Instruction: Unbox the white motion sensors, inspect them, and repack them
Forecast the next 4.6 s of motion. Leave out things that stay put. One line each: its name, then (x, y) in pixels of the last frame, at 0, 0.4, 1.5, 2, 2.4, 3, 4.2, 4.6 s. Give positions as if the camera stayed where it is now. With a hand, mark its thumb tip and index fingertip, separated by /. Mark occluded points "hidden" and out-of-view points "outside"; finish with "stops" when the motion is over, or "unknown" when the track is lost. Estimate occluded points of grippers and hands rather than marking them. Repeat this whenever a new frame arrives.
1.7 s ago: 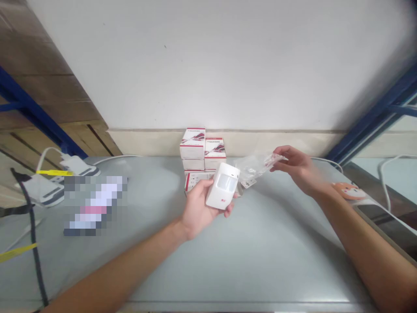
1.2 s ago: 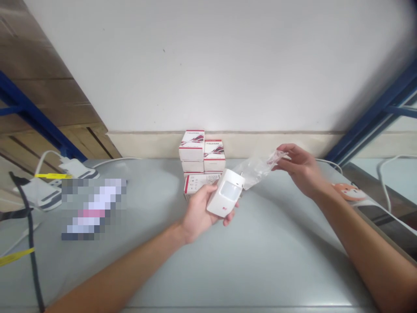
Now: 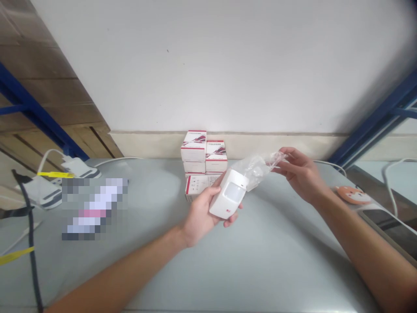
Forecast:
white motion sensor: (228, 195) (231, 199) (232, 203) (228, 198) (226, 198) (227, 199) (225, 190) (235, 192)
clear plastic bag: (255, 169) (254, 170) (255, 170) (237, 166) (243, 170) (248, 172) (235, 166) (252, 181)
left hand: (221, 185)/(235, 177) (222, 186)/(225, 172) (225, 190)/(232, 178) (221, 188)/(227, 175) (219, 189)/(227, 176) (222, 190)/(228, 175) (219, 176)/(230, 184) (240, 199)/(237, 186)
right hand: (276, 161)/(278, 155) (276, 162)/(278, 155) (272, 165)/(275, 150) (247, 188)/(240, 183) (248, 185)/(244, 184) (249, 191)/(244, 189) (243, 204)/(245, 209) (240, 210)/(235, 202)

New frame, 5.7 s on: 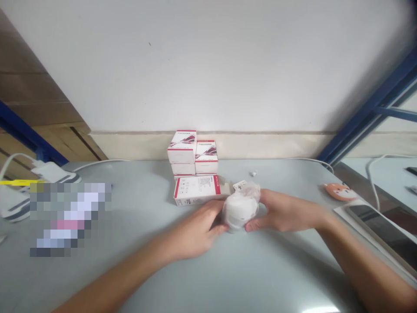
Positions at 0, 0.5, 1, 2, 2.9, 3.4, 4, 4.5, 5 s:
white motion sensor: (240, 210) (236, 209) (234, 212) (207, 183) (229, 187) (223, 190) (221, 198) (227, 188) (223, 188)
clear plastic bag: (242, 204) (237, 208) (235, 211) (210, 184) (228, 188) (223, 191) (221, 198) (227, 187) (223, 188)
left hand: (232, 226)/(240, 202) (238, 222)/(242, 204) (241, 233)/(238, 204) (213, 183)/(211, 167) (216, 202)/(218, 178) (222, 200)/(217, 184) (217, 186)/(220, 181) (219, 197)/(226, 182) (220, 194)/(216, 202)
right hand: (247, 227)/(238, 213) (246, 224)/(236, 223) (236, 233)/(225, 221) (234, 190)/(227, 187) (249, 177)/(256, 182) (241, 183)/(245, 187) (240, 182)/(245, 192) (240, 181)/(245, 193) (242, 177)/(246, 189)

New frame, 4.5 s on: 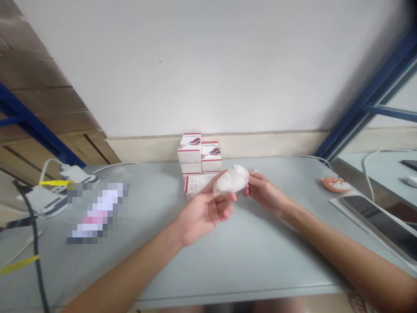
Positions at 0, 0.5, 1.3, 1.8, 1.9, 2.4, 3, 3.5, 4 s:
white motion sensor: (231, 181) (227, 181) (220, 192) (241, 168) (240, 168) (243, 163) (235, 165) (238, 165) (228, 170)
clear plastic bag: (231, 180) (227, 181) (220, 189) (243, 165) (242, 165) (243, 161) (238, 159) (239, 162) (230, 170)
red and white sensor box: (197, 184) (197, 184) (197, 184) (214, 183) (213, 183) (219, 184) (217, 180) (220, 186) (216, 183)
left hand: (225, 187)/(230, 176) (226, 185)/(222, 194) (215, 172)/(222, 182) (216, 189)/(217, 174) (213, 194)/(215, 176) (218, 194)/(224, 182) (221, 191)/(218, 169) (221, 196)/(222, 170) (221, 194)/(215, 166)
right hand: (242, 175)/(247, 186) (244, 172)/(248, 183) (225, 217)/(228, 173) (237, 184)/(245, 152) (237, 184)/(243, 154) (241, 175)/(251, 147) (249, 175)/(243, 153) (247, 174)/(254, 145) (243, 180)/(235, 173)

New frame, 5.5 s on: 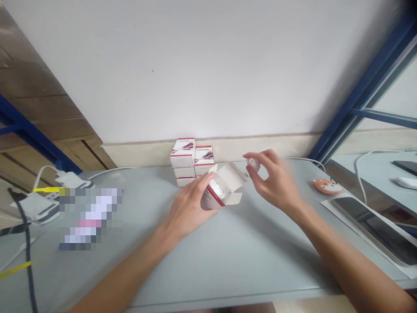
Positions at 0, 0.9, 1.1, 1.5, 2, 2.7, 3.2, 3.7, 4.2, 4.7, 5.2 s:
red and white sensor box: (217, 191) (220, 199) (223, 200) (225, 200) (219, 191) (209, 179) (209, 180) (214, 188) (212, 189) (209, 189) (215, 200)
small accessory packet: (253, 163) (223, 192) (224, 191) (227, 189) (220, 188) (210, 176) (205, 175) (211, 184) (210, 183) (206, 182) hidden
small white plastic piece: hidden hidden hidden hidden hidden (255, 173) (256, 180) (218, 188) (221, 187) hidden hidden
left hand: (211, 203)/(212, 174) (221, 207)/(217, 179) (221, 208)/(219, 181) (221, 208)/(222, 183) (213, 204)/(219, 188) (203, 192)/(207, 177) (204, 195)/(211, 177) (211, 199)/(217, 187) (210, 197)/(217, 183) (210, 197)/(214, 183) (227, 213)/(220, 187)
right hand: (251, 167)/(245, 157) (228, 198)/(217, 189) (228, 195)/(222, 192) (231, 189)/(229, 193) (245, 174)/(235, 170) (255, 172)/(253, 172) (257, 181)/(253, 181) (228, 197)/(217, 191) (228, 194)/(224, 194) (224, 198)/(215, 196) (229, 196)/(231, 176)

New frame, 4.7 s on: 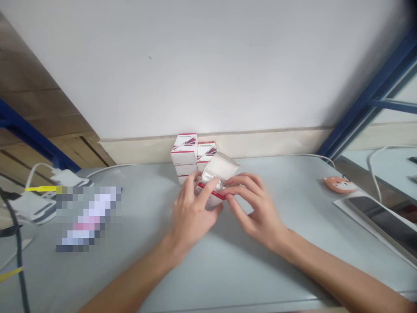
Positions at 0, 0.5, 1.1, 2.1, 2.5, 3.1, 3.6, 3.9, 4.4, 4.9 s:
red and white sensor box: (214, 187) (221, 200) (224, 200) (225, 203) (224, 200) (225, 201) (224, 203) (214, 193) (222, 161) (201, 143)
left hand: (215, 196)/(218, 180) (233, 213)/(226, 186) (240, 219)/(211, 173) (239, 221)/(228, 189) (240, 222)/(225, 187) (240, 220)/(233, 191) (238, 220)/(226, 189) (223, 204)/(204, 182) (179, 166)/(175, 156) (172, 162)/(177, 156)
right hand: (231, 197)/(221, 195) (236, 196)/(239, 173) (236, 201)/(229, 184) (237, 211)/(228, 205) (238, 196)/(233, 192) (241, 199)/(234, 195) (236, 207)/(228, 206) (227, 221)/(221, 182) (239, 178)/(241, 160) (207, 170)/(211, 148)

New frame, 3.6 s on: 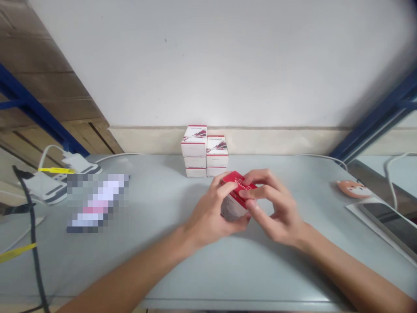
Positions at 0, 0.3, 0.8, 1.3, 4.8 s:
red and white sensor box: (236, 197) (225, 186) (234, 155) (212, 134) (307, 142)
stack of red and white boxes: (204, 153) (204, 153) (204, 153) (199, 156) (285, 153)
left hand: (248, 215)/(241, 183) (234, 198)/(216, 174) (190, 157)/(185, 146) (181, 152)/(185, 147) (276, 168)/(260, 147)
right hand: (248, 202)/(241, 200) (237, 215)/(234, 175) (252, 173)/(254, 155) (217, 163)/(222, 141) (323, 148)/(307, 148)

